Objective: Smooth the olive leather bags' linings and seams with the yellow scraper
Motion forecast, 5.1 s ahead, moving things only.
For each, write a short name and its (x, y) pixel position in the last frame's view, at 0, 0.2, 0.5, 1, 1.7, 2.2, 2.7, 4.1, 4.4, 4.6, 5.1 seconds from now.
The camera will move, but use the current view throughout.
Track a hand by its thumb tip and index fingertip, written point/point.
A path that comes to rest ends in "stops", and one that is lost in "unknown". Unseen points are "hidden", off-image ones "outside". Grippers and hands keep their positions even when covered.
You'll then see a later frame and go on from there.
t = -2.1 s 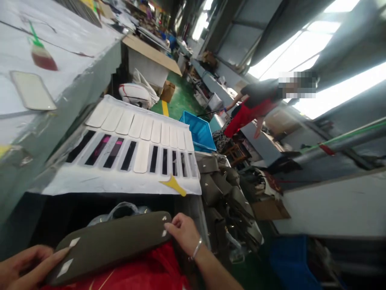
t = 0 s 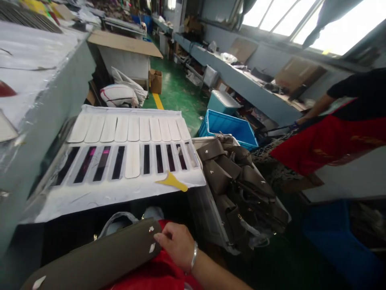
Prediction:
olive leather bag: (96, 259) (98, 257) (98, 257) (100, 262) (89, 268) (89, 267) (89, 267) (88, 270) (102, 262) (90, 273) (95, 271)
right hand: (158, 236)/(162, 243) (158, 235)/(162, 241) (158, 234)/(162, 240) (154, 231)/(160, 241) (142, 235)/(157, 243) (139, 236)/(155, 243) (140, 236)/(155, 244) (148, 232)/(157, 241) (154, 234)/(160, 240) (155, 235)/(162, 240) (157, 235)/(164, 241)

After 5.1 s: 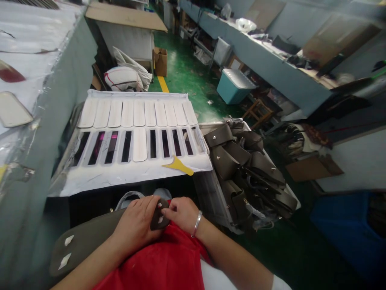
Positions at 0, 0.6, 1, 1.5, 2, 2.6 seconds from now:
olive leather bag: (110, 235) (109, 232) (106, 231) (118, 229) (97, 237) (93, 235)
left hand: (159, 222)/(161, 202) (155, 225)/(160, 200) (158, 222)/(158, 195) (95, 263)/(97, 214) (80, 266)/(85, 220) (41, 253)/(61, 231)
right hand: (164, 211)/(170, 216) (164, 212)/(170, 216) (163, 209)/(169, 207) (157, 208)/(157, 189) (95, 261)/(99, 214) (92, 265)/(86, 227)

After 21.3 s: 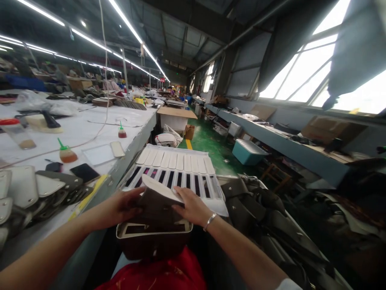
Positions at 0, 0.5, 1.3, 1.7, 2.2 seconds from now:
olive leather bag: (154, 240) (156, 241) (152, 238) (153, 230) (150, 227)
white and olive lining insert: (158, 203) (158, 214) (146, 221) (146, 225) (152, 222)
left hand: (142, 209)/(153, 192) (142, 223)/(150, 215) (128, 220)/(130, 210) (124, 224)/(131, 207) (152, 249)/(161, 232)
right hand: (174, 206)/(174, 188) (176, 228)/(171, 201) (159, 235)/(152, 212) (157, 238)/(150, 217) (173, 211)/(169, 196)

